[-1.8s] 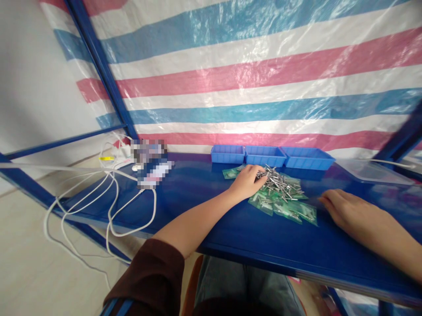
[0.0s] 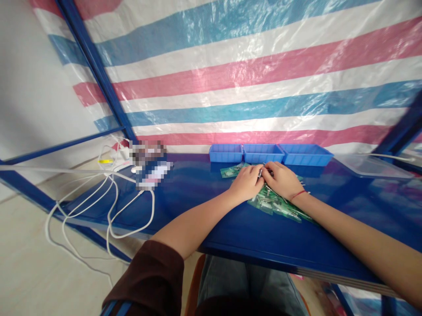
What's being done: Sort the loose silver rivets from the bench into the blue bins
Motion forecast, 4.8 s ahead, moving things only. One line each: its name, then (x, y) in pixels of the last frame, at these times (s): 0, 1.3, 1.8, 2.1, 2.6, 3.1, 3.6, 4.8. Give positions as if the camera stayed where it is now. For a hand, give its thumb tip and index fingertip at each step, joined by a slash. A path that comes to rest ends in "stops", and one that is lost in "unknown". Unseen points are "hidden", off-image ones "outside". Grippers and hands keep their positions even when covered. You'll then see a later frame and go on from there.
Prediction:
pile of silver rivets: (263, 175) (262, 173) (262, 177) (262, 173) (270, 176) (269, 174) (273, 186) (273, 186)
small green plastic packet: hidden hidden hidden hidden hidden hidden (259, 197) (263, 167)
left hand: (263, 178)/(265, 167) (258, 176)/(263, 166) (268, 183)/(262, 161) (264, 179)/(263, 164) (266, 182)/(261, 165) (259, 173)/(253, 161) (264, 169)/(266, 166) (261, 166)/(259, 165)
right hand: (263, 169)/(263, 173) (262, 172)/(261, 171) (263, 164)/(261, 167) (263, 163)/(260, 162) (273, 191)/(267, 167) (273, 185)/(267, 169) (266, 204)/(266, 199) (268, 164)/(266, 174)

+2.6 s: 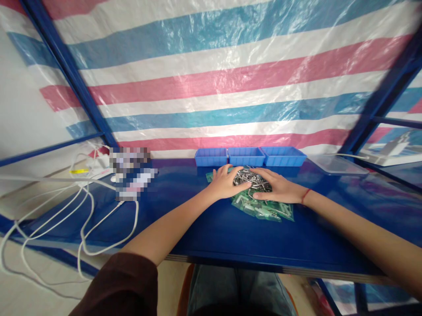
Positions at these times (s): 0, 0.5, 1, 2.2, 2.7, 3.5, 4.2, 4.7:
small green plastic packet: hidden hidden (241, 200) (244, 171) (249, 171) (251, 172) hidden hidden
left hand: (248, 185)/(243, 168) (241, 176)/(236, 165) (245, 173)/(247, 170) (242, 170)/(240, 169) (244, 164)/(246, 171) (251, 174)/(254, 168) (223, 160)/(221, 160) (205, 159)/(204, 157)
right hand: (255, 193)/(249, 170) (253, 188)/(248, 173) (248, 207)/(248, 202) (248, 168)/(247, 177) (257, 174)/(251, 170) (257, 167)/(257, 163) (277, 211)/(275, 205) unknown

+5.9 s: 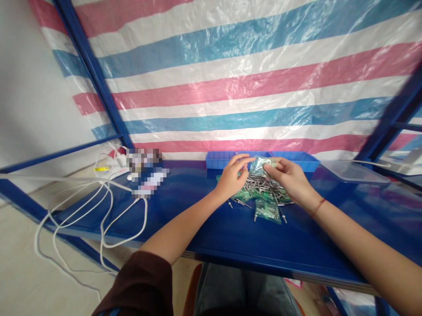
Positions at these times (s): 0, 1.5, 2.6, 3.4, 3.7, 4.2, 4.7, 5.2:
small green plastic packet: (243, 196) (244, 196) (249, 173) (256, 168) (250, 158) (265, 165) (227, 149) (228, 154)
left hand: (248, 167)/(255, 162) (231, 153)/(226, 149) (246, 162)/(251, 167) (255, 161)/(257, 170) (249, 160)/(251, 162) (260, 169)/(260, 166) (224, 147)/(224, 147) (245, 166)/(246, 165)
right hand: (263, 166)/(266, 162) (243, 205)/(237, 193) (256, 174)/(250, 170) (265, 172)/(256, 167) (270, 158)/(267, 158) (261, 167)/(268, 157) (265, 165)/(270, 157) (254, 197)/(248, 189)

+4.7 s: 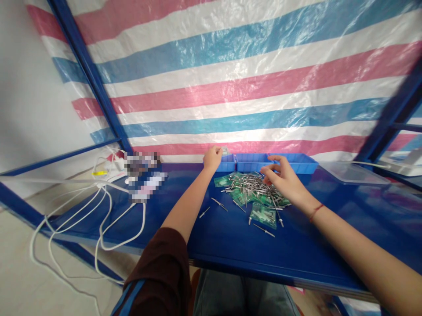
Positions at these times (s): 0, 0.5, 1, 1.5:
left hand: (222, 150)/(221, 150) (242, 169)/(243, 168) (234, 180)/(234, 177) (212, 214)/(214, 214)
right hand: (261, 168)/(267, 160) (251, 201)/(245, 192) (258, 217)/(253, 206) (266, 219)/(255, 209)

